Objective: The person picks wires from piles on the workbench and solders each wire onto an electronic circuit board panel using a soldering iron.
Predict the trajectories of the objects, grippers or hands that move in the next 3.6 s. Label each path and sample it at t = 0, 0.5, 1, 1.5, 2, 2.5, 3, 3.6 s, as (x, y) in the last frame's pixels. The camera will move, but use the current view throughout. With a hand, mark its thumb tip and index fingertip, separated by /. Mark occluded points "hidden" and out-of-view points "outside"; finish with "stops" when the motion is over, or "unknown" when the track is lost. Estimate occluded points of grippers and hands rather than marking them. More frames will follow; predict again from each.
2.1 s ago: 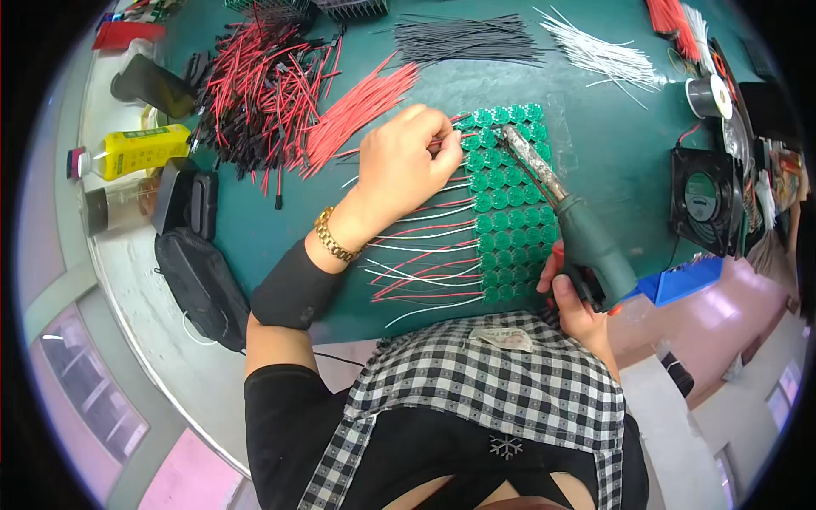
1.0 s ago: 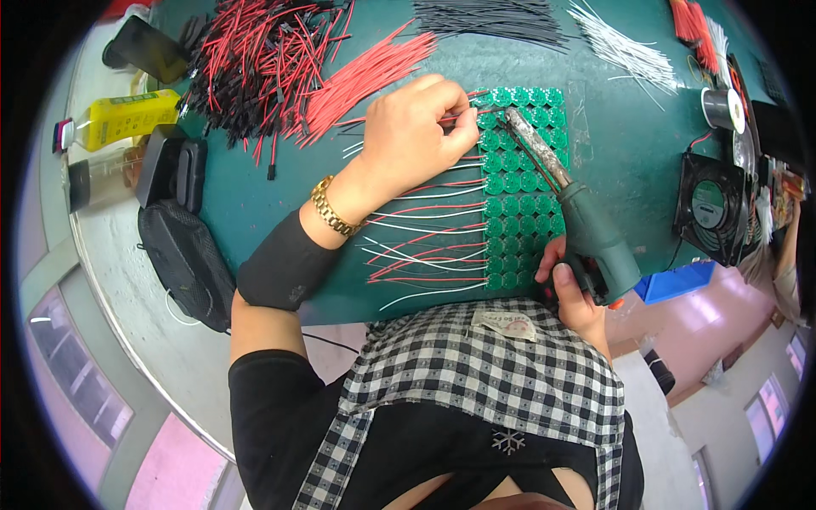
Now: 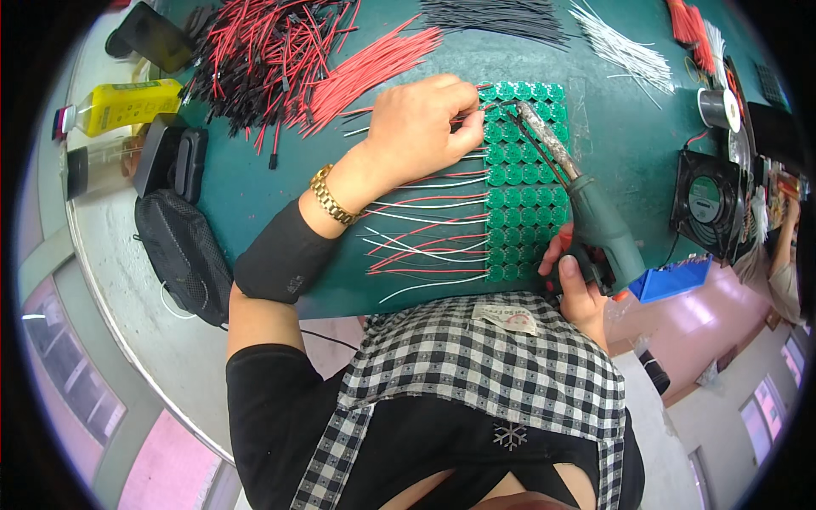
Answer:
green soldering gun: (592, 207) (588, 206) (683, 203) (680, 264) (670, 282) (686, 270) (685, 202) (601, 231)
red and black connector wire: (477, 111) (478, 110) (478, 108) (373, 155) stops
red and black connector wire: hidden hidden hidden hidden hidden (173, 10) (540, 123) (491, 126)
left hand: (476, 116)/(465, 114) (474, 115)/(462, 114) (479, 118)/(467, 113) (504, 170)/(503, 94) (242, 77)/(257, 58) (179, 6)/outside (531, 119)/(527, 115) (492, 128)/(487, 122)
right hand: (560, 260)/(564, 225) (554, 262)/(554, 244) (641, 266)/(643, 207) (633, 313)/(635, 257) (628, 325)/(626, 277) (646, 315)/(644, 269) (658, 239)/(652, 203) (568, 278)/(573, 253)

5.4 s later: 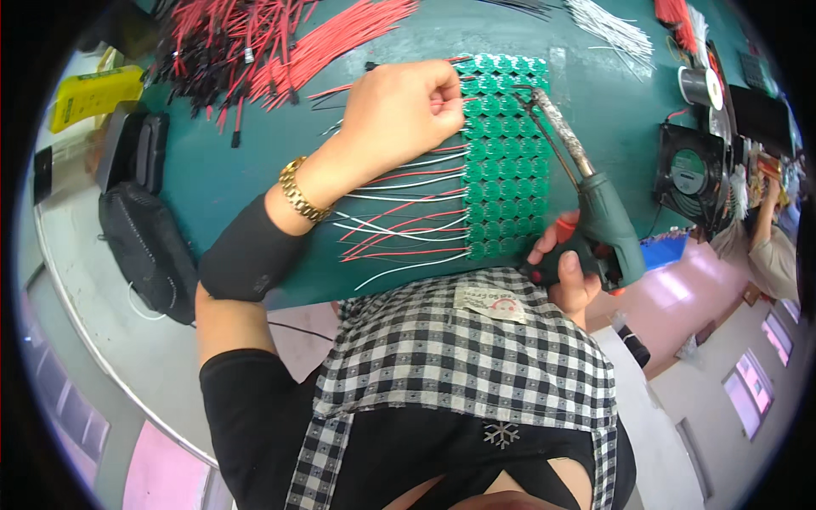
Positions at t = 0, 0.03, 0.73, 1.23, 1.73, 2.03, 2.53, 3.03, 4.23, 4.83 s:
green soldering gun: (600, 204) (602, 201) (600, 203) (580, 211) (576, 210) (572, 211) (573, 213) (599, 224) (625, 241) (623, 216)
red and black connector wire: (449, 101) (452, 100) (484, 95) (465, 103) (465, 105) (461, 107) (458, 107) (455, 108) (427, 100) hidden
red and black connector wire: hidden hidden hidden hidden hidden hidden hidden hidden outside (515, 94)
left hand: (457, 104)/(450, 98) (455, 104)/(447, 98) (477, 115)/(479, 107) (470, 102)/(463, 101) (473, 105)/(466, 103) (463, 107)/(461, 101) (462, 106)/(459, 103) (458, 109)/(458, 102) outside (510, 103)/(515, 95)
right hand: (567, 258)/(568, 212) (568, 254)/(569, 210) (570, 258)/(566, 211) (547, 260)/(550, 220) (541, 254)/(540, 237) (538, 259)/(538, 235) (535, 262)/(537, 237) (566, 271)/(566, 229) (577, 298)/(585, 246) (586, 264)/(591, 219)

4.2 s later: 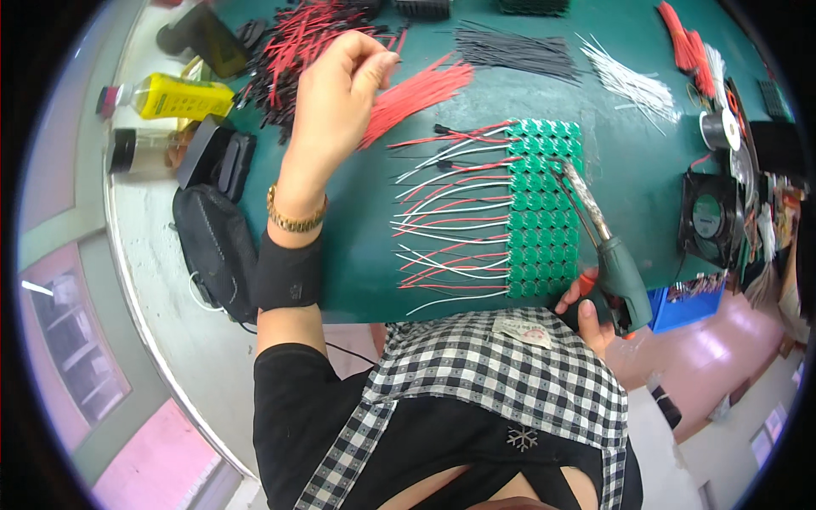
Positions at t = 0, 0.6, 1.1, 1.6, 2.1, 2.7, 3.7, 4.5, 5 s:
green soldering gun: (616, 261) (620, 245) (597, 255) (591, 253) (588, 254) (610, 240) (621, 260) stops
red and black connector wire: (393, 48) (536, 159) (523, 168) (519, 168) (517, 168) (517, 169) (525, 184) (526, 177) (528, 176)
left hand: (382, 58)/(385, 60) (533, 165)/(535, 159) (526, 172)/(523, 165) (522, 170)/(517, 163) (521, 173)/(517, 168) (520, 172)/(518, 166) (528, 187)/(525, 180) (528, 179)/(525, 172) (531, 178)/(527, 169)
right hand: (579, 305)/(587, 268) (590, 283)/(595, 249) (570, 291)/(573, 268) (564, 286)/(564, 279) (563, 286)/(564, 271) (594, 278)/(584, 257) (603, 297)/(592, 276) (588, 303)/(586, 264) (590, 299)/(589, 265)

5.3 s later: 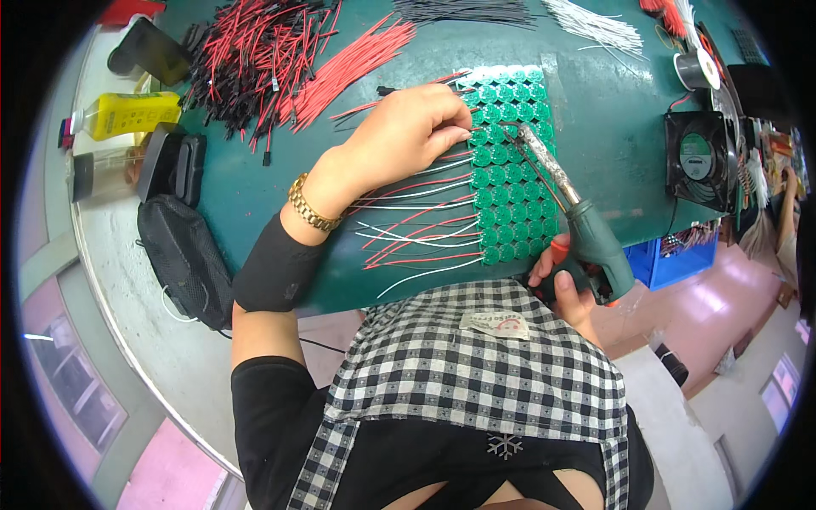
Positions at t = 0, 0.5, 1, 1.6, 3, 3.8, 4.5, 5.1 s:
green soldering gun: (588, 227) (581, 223) (572, 226) (577, 229) (530, 295) (588, 285) (583, 272) (573, 279)
red and black connector wire: (464, 129) (462, 131) (461, 131) (448, 135) (379, 214) (386, 205) hidden hidden
red and black connector wire: hidden hidden hidden hidden hidden (153, 63) (479, 227) (462, 184)
left hand: (462, 134)/(461, 124) (462, 133)/(459, 126) (458, 132)/(455, 127) (446, 134)/(440, 129) (375, 214)/(363, 213) (151, 62)/(154, 61) (482, 220)/(482, 211) (456, 189)/(449, 183)
right hand: (555, 278)/(556, 234) (552, 276)/(550, 236) (542, 274)/(541, 251) (544, 283)/(545, 233) (502, 354)/(503, 298) (557, 344)/(557, 293) (556, 327)/(550, 276) (547, 331)/(547, 280)

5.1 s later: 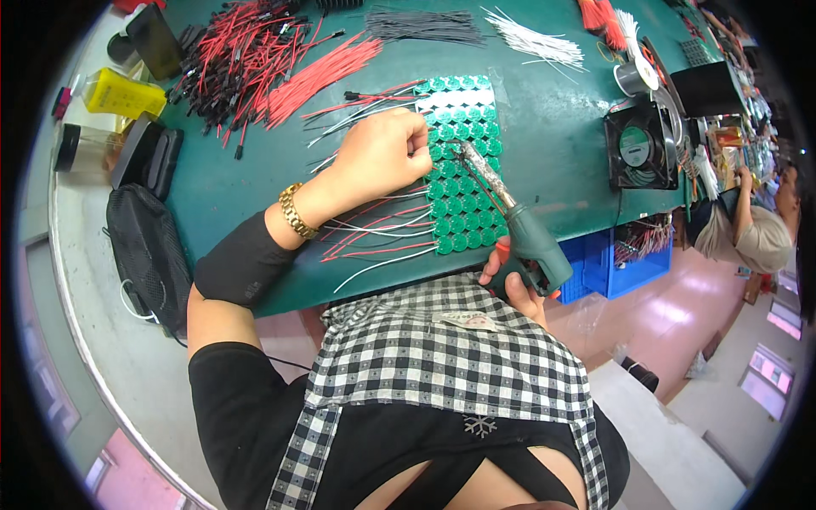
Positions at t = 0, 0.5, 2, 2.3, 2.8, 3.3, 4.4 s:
green soldering gun: (525, 229) (525, 231) (536, 229) (538, 229) (524, 231) (515, 234) (512, 261)
red and black connector wire: (423, 148) (427, 141) (431, 143) (428, 142) (430, 149) (430, 147) (390, 110)
left hand: (419, 152)/(412, 147) (423, 136)/(415, 133) (430, 140)/(425, 137) (427, 142)/(422, 139) (430, 150)/(425, 145) (426, 149)/(419, 146) (336, 86)/(317, 93)
right hand: (507, 279)/(501, 235) (505, 281)/(499, 240) (513, 272)/(510, 237) (518, 275)/(515, 234) (502, 275)/(500, 243) (493, 278)/(490, 259) (492, 315)/(486, 266)

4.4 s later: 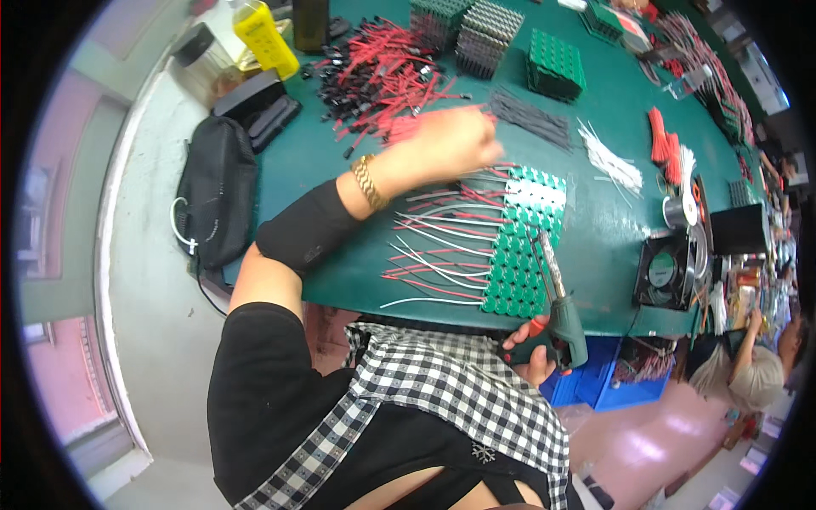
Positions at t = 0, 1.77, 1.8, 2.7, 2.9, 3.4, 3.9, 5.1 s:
green soldering gun: (562, 316) (584, 293) (584, 294) (562, 303) (558, 306) (568, 314) stops
red and black connector wire: hidden (532, 216) (529, 217) (518, 214) (518, 213) (513, 217) (526, 216) (534, 220)
left hand: (494, 151)/(474, 147) (531, 215)/(525, 214) (529, 214)/(523, 214) (517, 212)/(514, 211) (518, 213)/(514, 210) (515, 216)/(510, 212) (536, 224)/(537, 212) (534, 213)/(541, 210)
right hand: (539, 350)/(542, 317) (559, 318)/(562, 288) (559, 318)/(562, 288) (536, 325)/(538, 309) (532, 327)/(532, 313) (543, 331)/(538, 314) (554, 332)/(552, 319) (551, 340)/(557, 309)

